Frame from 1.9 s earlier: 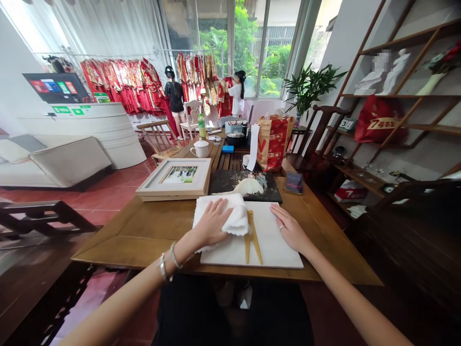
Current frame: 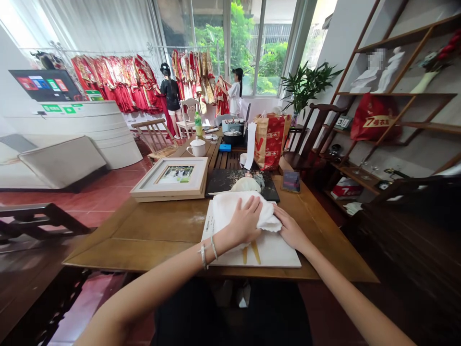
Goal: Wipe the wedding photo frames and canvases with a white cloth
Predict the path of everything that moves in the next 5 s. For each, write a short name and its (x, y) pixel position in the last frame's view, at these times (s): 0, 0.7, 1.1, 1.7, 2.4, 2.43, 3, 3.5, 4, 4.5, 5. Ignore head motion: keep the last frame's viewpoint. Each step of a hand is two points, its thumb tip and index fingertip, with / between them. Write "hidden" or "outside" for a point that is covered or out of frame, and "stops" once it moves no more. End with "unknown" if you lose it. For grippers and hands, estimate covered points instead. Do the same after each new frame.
white cloth: (243, 212) (260, 240) (265, 260) (257, 218) (250, 214) (250, 214) (252, 243) (248, 250) (243, 215) (224, 260) (225, 213)
left hand: (258, 229)/(262, 204) (277, 260)/(280, 227) (287, 290)/(289, 246) (272, 240)/(276, 215) (264, 233)/(267, 207) (263, 232)/(267, 206) (270, 268)/(271, 234) (265, 282)/(274, 243) (254, 233)/(261, 212) (223, 291)/(246, 243) (234, 229)/(239, 208)
right hand: (273, 220)/(264, 206) (279, 211)/(273, 203) (278, 212)/(271, 203) (280, 213)/(274, 203) (271, 223)/(265, 207) (270, 223)/(264, 207) (273, 218)/(265, 208) stops

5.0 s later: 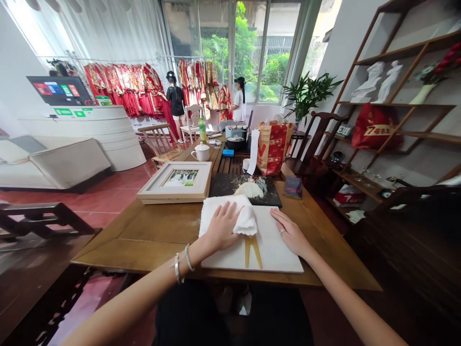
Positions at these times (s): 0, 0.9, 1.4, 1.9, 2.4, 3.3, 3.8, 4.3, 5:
white cloth: (228, 216) (225, 216) (219, 266) (219, 222) (220, 234) (221, 229) (224, 237) (234, 214) (256, 238)
left hand: (237, 232)/(242, 211) (235, 230)/(240, 212) (216, 298)/(241, 253) (224, 243)/(233, 219) (222, 257)/(237, 227) (225, 251)/(237, 222) (230, 262)/(241, 228) (248, 226)/(247, 210) (271, 265)/(271, 231)

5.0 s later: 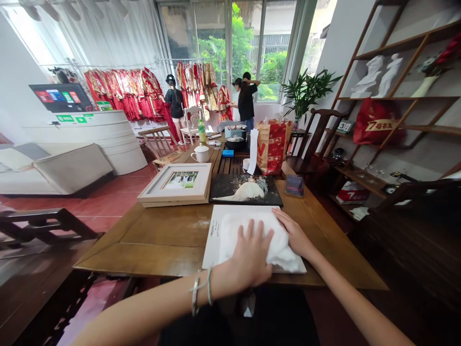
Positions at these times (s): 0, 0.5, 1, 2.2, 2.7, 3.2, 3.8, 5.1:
white cloth: (257, 239) (260, 233) (261, 220) (268, 274) (256, 217) (260, 255) (242, 242) (224, 229)
left hand: (273, 266)/(273, 231) (279, 260)/(275, 227) (277, 241)/(276, 214) (291, 301)/(288, 255) (270, 236)/(270, 211) (275, 282)/(279, 243) (247, 268)/(263, 232) (226, 252)/(240, 224)
right hand: (277, 224)/(269, 212) (278, 226)/(271, 210) (283, 224)/(277, 208) (280, 220)/(274, 209) stops

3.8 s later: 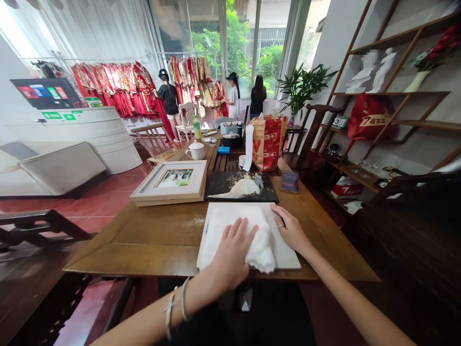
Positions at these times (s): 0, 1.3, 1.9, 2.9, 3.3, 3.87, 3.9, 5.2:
white cloth: (238, 239) (219, 227) (210, 266) (214, 244) (224, 224) (233, 228) (234, 223) (260, 225)
left hand: (242, 265)/(258, 229) (222, 249)/(235, 221) (197, 301)/(234, 253) (215, 269)/(233, 233) (232, 247)/(238, 219) (245, 249)/(247, 219) (246, 243)/(247, 215) (277, 251)/(275, 220)

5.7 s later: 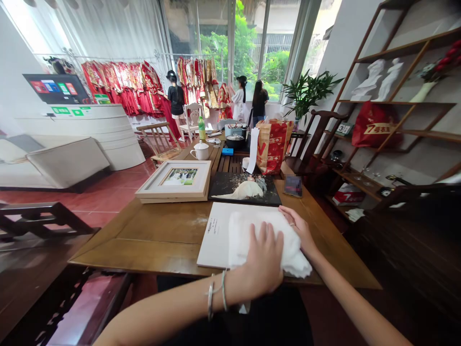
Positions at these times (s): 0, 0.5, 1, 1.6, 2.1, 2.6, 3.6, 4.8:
white cloth: (267, 242) (266, 260) (255, 219) (252, 232) (245, 254) (240, 218) (170, 238) (158, 239)
left hand: (283, 268)/(282, 233) (283, 277)/(285, 243) (265, 242)/(270, 217) (263, 252)/(269, 225) (249, 285)/(268, 249) (239, 236)/(254, 216) (163, 262)/(188, 232) (221, 240)/(217, 224)
right hand: (284, 216)/(279, 208) (284, 216)/(278, 208) (282, 217)/(276, 208) (279, 221)/(274, 208) (277, 221)/(273, 208) (277, 221)/(274, 208) (275, 226)/(270, 215) (273, 279)/(278, 233)

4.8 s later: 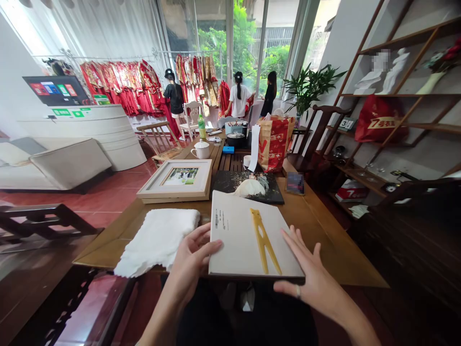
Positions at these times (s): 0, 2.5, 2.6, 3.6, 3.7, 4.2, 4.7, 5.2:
white wedding portrait canvas with yellow stand: (254, 235) (307, 202) (290, 197) (250, 184) stops
black canvas of bride in white gown: (247, 185) (246, 217) (249, 223) (251, 232) stops
left hand: (223, 240)/(219, 224) (242, 228)/(227, 223) (242, 233)/(226, 228) (246, 259)/(226, 246) (246, 261)/(226, 247) (229, 257)/(233, 268) (228, 261)/(229, 277) (231, 262)/(229, 238)
right hand: (277, 278)/(281, 232) (334, 213)/(325, 191) (312, 205)/(303, 186) (244, 186)/(246, 179) (245, 186)/(245, 180) (255, 185)/(252, 181) (258, 187)/(250, 185) (260, 189)/(250, 186)

